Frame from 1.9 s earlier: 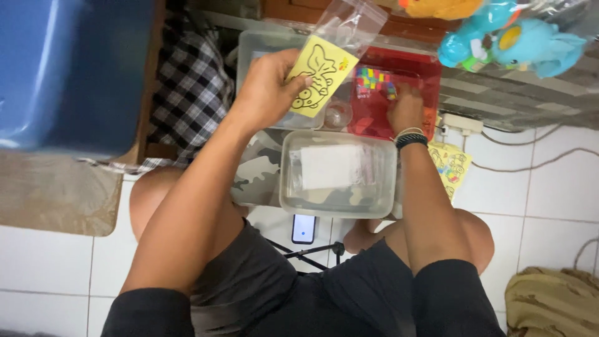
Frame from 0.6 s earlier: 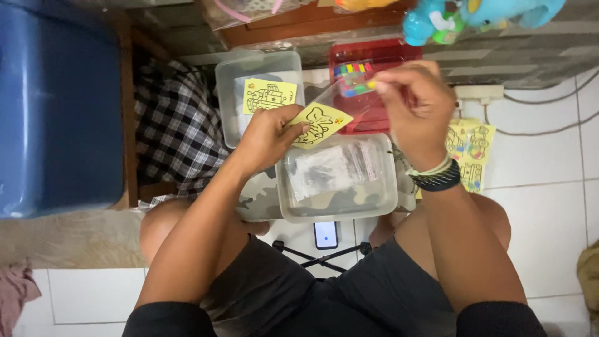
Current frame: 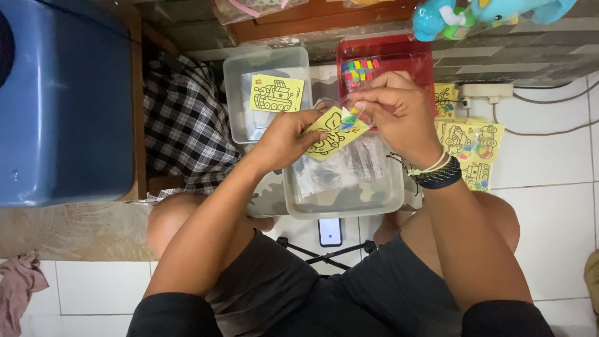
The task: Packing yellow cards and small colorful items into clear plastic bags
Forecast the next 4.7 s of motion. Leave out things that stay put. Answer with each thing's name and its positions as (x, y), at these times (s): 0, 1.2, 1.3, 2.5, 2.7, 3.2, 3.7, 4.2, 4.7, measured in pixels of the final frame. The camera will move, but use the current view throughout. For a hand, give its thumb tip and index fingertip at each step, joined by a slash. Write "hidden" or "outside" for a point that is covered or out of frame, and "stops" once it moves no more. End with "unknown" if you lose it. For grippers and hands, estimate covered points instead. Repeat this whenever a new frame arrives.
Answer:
yellow fish card in clear plastic bag: (334, 131) (319, 96) (311, 90) (319, 118) (320, 124) (325, 119) (313, 116) stops
small strip of colorful pieces: (350, 119) (325, 107) (320, 100) (328, 124) (334, 133) (335, 133) (324, 126) (324, 126) (325, 120)
left hand: (324, 136)/(331, 128) (310, 102)/(316, 95) (304, 95)/(309, 89) (313, 101)/(319, 95) (310, 102)/(317, 92) (310, 102)/(298, 55) (313, 105)/(317, 85) (308, 103)/(313, 85) (305, 100)/(306, 86)
right hand: (354, 103)/(354, 98) (367, 82)/(380, 52) (363, 82)/(369, 60) (335, 105)/(334, 106) (338, 102)/(338, 108) (351, 83)/(357, 105) (340, 90)/(344, 68) (334, 103)/(333, 86) (337, 100)/(337, 84)

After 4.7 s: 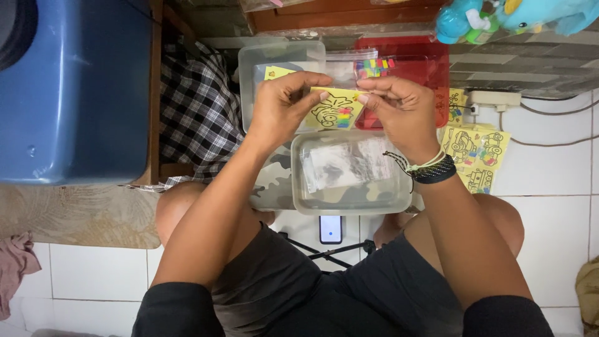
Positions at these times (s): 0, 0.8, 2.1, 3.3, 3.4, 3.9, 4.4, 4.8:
yellow fish card in clear plastic bag: (335, 107) (333, 110) (348, 114) (476, 152) (457, 162) (456, 150) (461, 144) (461, 144)
small strip of colorful pieces: (344, 116) (343, 119) (361, 124) (483, 162) (460, 170) (465, 162) (471, 154) (471, 154)
left hand: (326, 94)/(330, 80) (320, 98)/(319, 93) (322, 102)/(327, 95) (327, 98)/(324, 93) (323, 96)/(319, 93) (322, 99)/(319, 93) (323, 102)/(326, 90) (311, 117)/(317, 108)
right hand: (359, 96)/(360, 79) (362, 98)/(358, 96) (376, 101)/(378, 91) (513, 153)/(501, 151) (482, 158)/(472, 158) (446, 163)/(443, 165) (391, 143)/(389, 133) (357, 166)/(373, 163)

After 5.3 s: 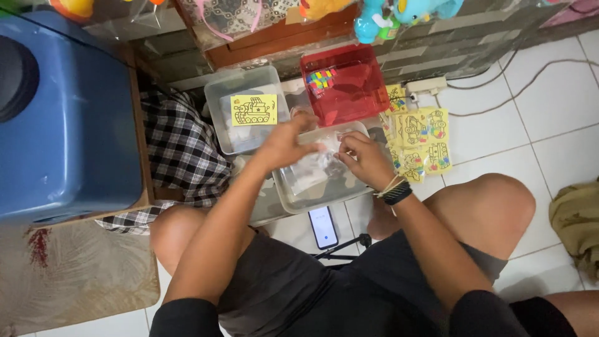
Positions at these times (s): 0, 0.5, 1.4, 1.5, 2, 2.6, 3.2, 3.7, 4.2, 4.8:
clear plastic bag: (327, 150) (327, 100) (279, 101) (260, 67) (233, 64) (231, 56) (251, 58) (300, 95) (314, 98) (315, 107)
yellow tank card: (254, 110) (254, 110) (254, 110) (254, 110) (254, 110) (259, 118) (306, 92) (359, 37) (341, 65) (324, 91)
left hand: (318, 148)/(318, 121) (318, 120)/(321, 104) (283, 97)/(287, 86) (261, 85)/(262, 76) (231, 77)/(232, 74) (224, 72)/(226, 66) (248, 76)/(250, 75) (293, 105)/(294, 105) (305, 113)/(305, 111) (305, 120)/(306, 116)
right hand: (339, 154)/(342, 154) (343, 103)/(344, 96) (333, 76)/(331, 72) (329, 82)/(327, 77) (248, 105)/(257, 105) (267, 128)/(256, 104) (321, 98)/(314, 67) (373, 42)/(380, 33) (356, 54)/(356, 57) (340, 72)/(340, 78)

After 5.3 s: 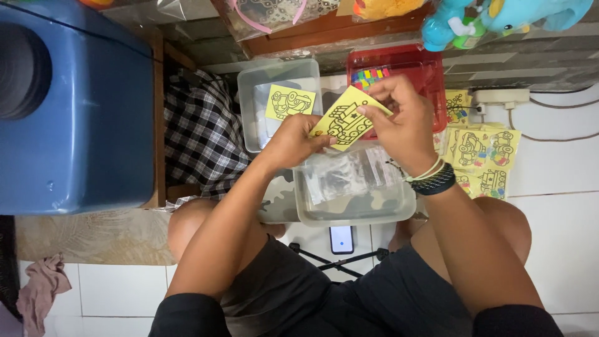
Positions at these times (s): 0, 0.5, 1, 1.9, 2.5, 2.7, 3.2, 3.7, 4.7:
clear plastic bag: (342, 124) (328, 136) (329, 131) (331, 132) (318, 92) (309, 88) (305, 89) (324, 97) (337, 116)
yellow tank card: (348, 118) (319, 145) (315, 142) (318, 141) (292, 113) (276, 109) (263, 114) (297, 122) (333, 125)
small strip of colorful pieces: (372, 75) (372, 75) (372, 75) (372, 75) (372, 75) (372, 75) (372, 83) (390, 105) (361, 110)
left hand: (335, 142)/(335, 136) (330, 135)/(329, 130) (334, 130)/(336, 117) (334, 131)/(336, 117) (309, 108)/(310, 105) (301, 108)/(300, 98) (297, 106)/(296, 97) (311, 112)/(310, 103) (322, 127)/(325, 117)
right hand: (358, 108)/(367, 92) (335, 133)/(334, 120) (350, 117)/(352, 103) (342, 120)/(343, 111) (389, 73)/(380, 72) (380, 85)/(371, 71) (389, 89)/(388, 89) (412, 100)/(415, 92) (372, 105)/(374, 100)

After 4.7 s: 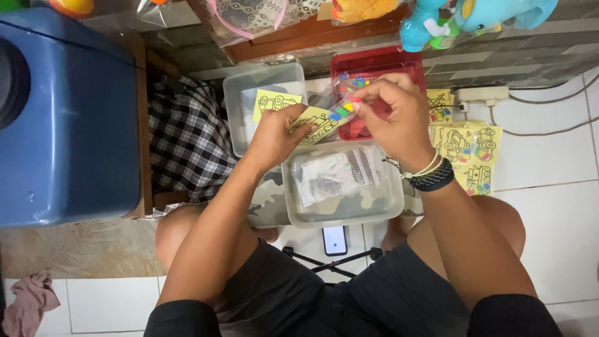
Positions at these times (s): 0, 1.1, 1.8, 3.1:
small strip of colorful pieces: (344, 110) (319, 123) (326, 138) (317, 142)
left hand: (309, 129)/(311, 119) (319, 123)/(314, 126) (311, 118)/(314, 111) (315, 115)/(321, 99)
right hand: (355, 105)/(357, 100) (341, 110)/(343, 97) (347, 100)/(375, 50) (346, 92)/(348, 93)

